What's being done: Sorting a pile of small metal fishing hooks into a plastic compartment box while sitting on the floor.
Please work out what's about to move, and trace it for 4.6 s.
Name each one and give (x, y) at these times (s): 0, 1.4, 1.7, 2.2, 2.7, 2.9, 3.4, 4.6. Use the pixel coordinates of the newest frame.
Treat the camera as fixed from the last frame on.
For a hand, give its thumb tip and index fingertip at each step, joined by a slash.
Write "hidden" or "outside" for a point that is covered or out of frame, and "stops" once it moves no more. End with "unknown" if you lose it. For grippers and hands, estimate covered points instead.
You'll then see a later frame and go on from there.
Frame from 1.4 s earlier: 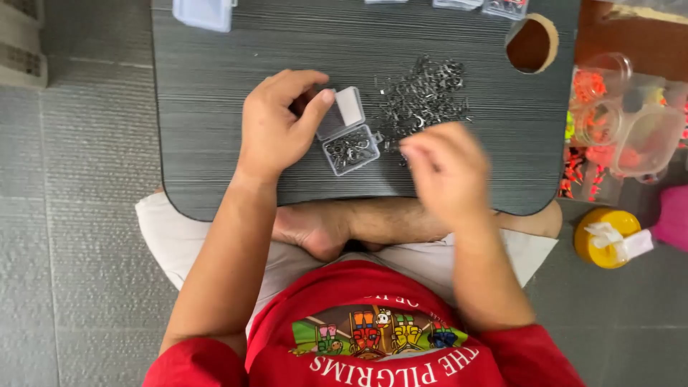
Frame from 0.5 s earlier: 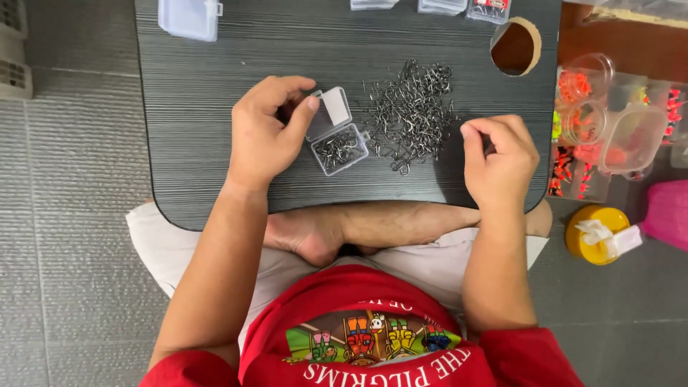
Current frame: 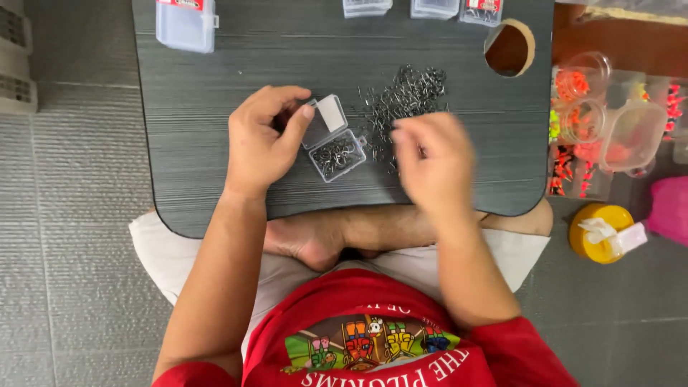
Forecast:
small metal fishing hook: hidden hidden (444, 111) (454, 122) (454, 122) (423, 134) hidden hidden
right hand: (400, 128)/(395, 125) (346, 151)/(345, 141) (449, 117)/(455, 104) (465, 122)/(462, 121) (466, 122)/(461, 123) (431, 130)/(427, 132) (443, 120)/(440, 115) (343, 162)/(343, 157)

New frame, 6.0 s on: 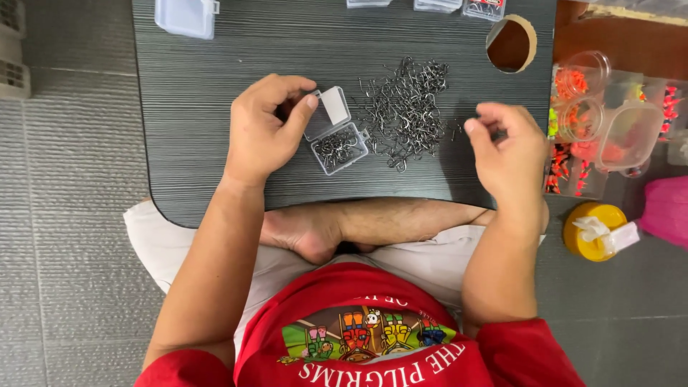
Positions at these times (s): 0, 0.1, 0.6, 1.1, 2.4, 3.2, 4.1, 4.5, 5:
small metal fishing hook: (457, 130) (457, 130) (460, 132) (432, 152) hidden hidden hidden hidden hidden
small metal fishing hook: hidden hidden hidden hidden (448, 135) (395, 140) hidden hidden hidden
left hand: (310, 92)/(313, 84) (310, 93)/(313, 86) (312, 93)/(315, 87) (315, 99)/(318, 91) (311, 93)/(314, 87) (389, 144)/(389, 138) (344, 158)/(336, 139) (294, 85)/(303, 80) (301, 92)/(305, 86)
right hand: (471, 122)/(478, 114) (461, 140)/(472, 131) (466, 131)/(461, 140) (439, 142)/(435, 144) (453, 143)/(447, 144) (401, 143)/(394, 144) (474, 110)/(470, 101) (461, 106)/(461, 110) (433, 137)/(438, 127)

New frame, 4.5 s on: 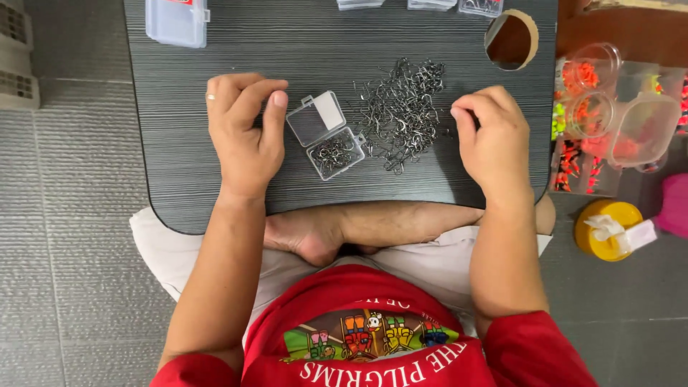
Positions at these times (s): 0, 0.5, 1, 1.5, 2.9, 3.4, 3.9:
small clear hinged plastic box: (326, 134) (326, 134) (326, 134) (326, 134) (326, 134) (312, 139) (323, 137)
left hand: (277, 91)/(288, 84) (287, 96)/(291, 91) (288, 95)/(297, 96) (310, 102)/(307, 109) (305, 101)/(301, 88) (304, 131)/(310, 88) (320, 142)/(321, 90)
right hand: (457, 104)/(457, 108) (426, 138)/(431, 127) (412, 140)/(411, 140) (445, 135)/(446, 121) (443, 117)/(445, 104) (409, 129)/(401, 136) (436, 133)/(439, 120)

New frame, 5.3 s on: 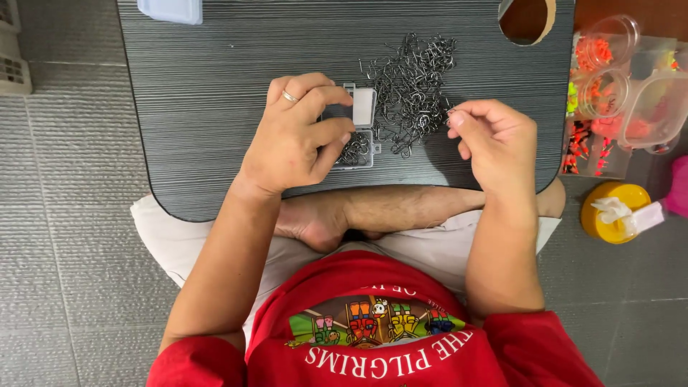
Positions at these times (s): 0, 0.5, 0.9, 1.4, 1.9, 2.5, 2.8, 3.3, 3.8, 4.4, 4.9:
small clear hinged plastic box: (351, 127) (367, 117) stops
small metal fishing hook: (448, 112) (423, 120) (423, 128) (413, 136) (373, 145) hidden hidden hidden hidden hidden hidden
small metal fishing hook: hidden hidden hidden (420, 137) (429, 135) (416, 135) (414, 134) (402, 140) (421, 138) (372, 140) hidden
left hand: (345, 125)/(349, 133) (413, 140)/(408, 121) (422, 134)/(416, 136) (408, 133)/(407, 137) (367, 140)/(367, 144) (354, 125)/(351, 133) (361, 124)/(359, 135) (394, 152)/(391, 145) (420, 131)/(420, 134) (367, 138)/(367, 142) (357, 157)/(347, 138)
right hand: (455, 116)/(451, 117) (428, 120)/(421, 120) (429, 122)/(427, 120) (428, 132)/(423, 137) (437, 133)/(434, 136) (422, 132)/(422, 134) (420, 133)/(419, 135) (410, 136)/(409, 137) (423, 137)/(424, 138) (452, 118)/(454, 115) (414, 137)/(413, 144)

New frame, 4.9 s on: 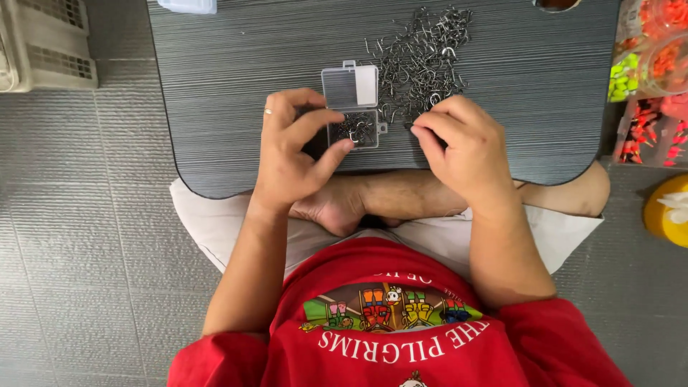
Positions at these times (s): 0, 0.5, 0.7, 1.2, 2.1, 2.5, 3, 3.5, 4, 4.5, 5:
small clear hinged plastic box: (351, 108) (340, 109) (347, 111) (326, 89) (323, 93) (330, 95) stops
small metal fishing hook: hidden (439, 109) (404, 121) hidden hidden hidden hidden hidden hidden hidden hidden
small metal fishing hook: hidden hidden hidden hidden (470, 87) (368, 105) hidden hidden hidden hidden hidden
small metal fishing hook: hidden hidden hidden hidden hidden hidden (463, 102) (438, 106) hidden hidden hidden
small metal fishing hook: hidden hidden hidden hidden hidden hidden hidden hidden hidden (466, 87) (482, 89)
left hand: (352, 140)/(341, 121) (359, 153)/(341, 101) (361, 158)/(347, 99) (348, 138)/(317, 83) (346, 136)/(308, 79) (350, 132)/(310, 79) (349, 134)/(313, 77) (349, 139)/(314, 80) stops
right hand: (418, 119)/(418, 127) (452, 106)/(446, 98) (412, 111)/(409, 96) (450, 99)/(455, 84) (478, 95)/(477, 82) (372, 112)/(375, 95) (469, 115)/(472, 109) (448, 100)/(448, 103) (459, 84)/(454, 76) (486, 86)/(481, 86) (503, 90)/(494, 93)

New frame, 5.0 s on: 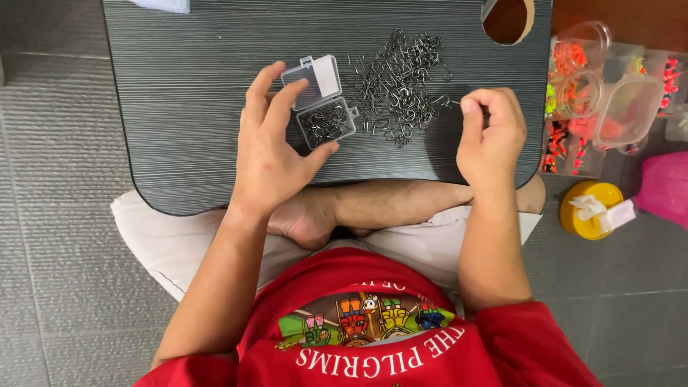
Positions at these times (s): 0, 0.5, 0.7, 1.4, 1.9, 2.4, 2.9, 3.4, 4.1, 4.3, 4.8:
small metal fishing hook: hidden hidden hidden hidden hidden hidden hidden hidden (456, 86) (442, 99) hidden
left hand: (335, 147)/(304, 84) (339, 142)/(301, 83) (335, 135)/(300, 86) (311, 122)/(291, 84) (306, 120)/(290, 86) (299, 119)/(289, 85) (301, 117)/(291, 83) (303, 117)/(291, 83) (302, 117)/(289, 85) (306, 115)/(294, 83) (309, 114)/(297, 81)
right hand: (474, 104)/(466, 107) (479, 103)/(471, 106) (476, 103)/(466, 109) (478, 108)/(471, 97) (436, 103)/(436, 103) (443, 71)/(444, 63) (406, 90)/(407, 86) (430, 63)/(432, 38) (466, 93)/(460, 85) (455, 101)/(449, 92) (351, 118)/(343, 101)

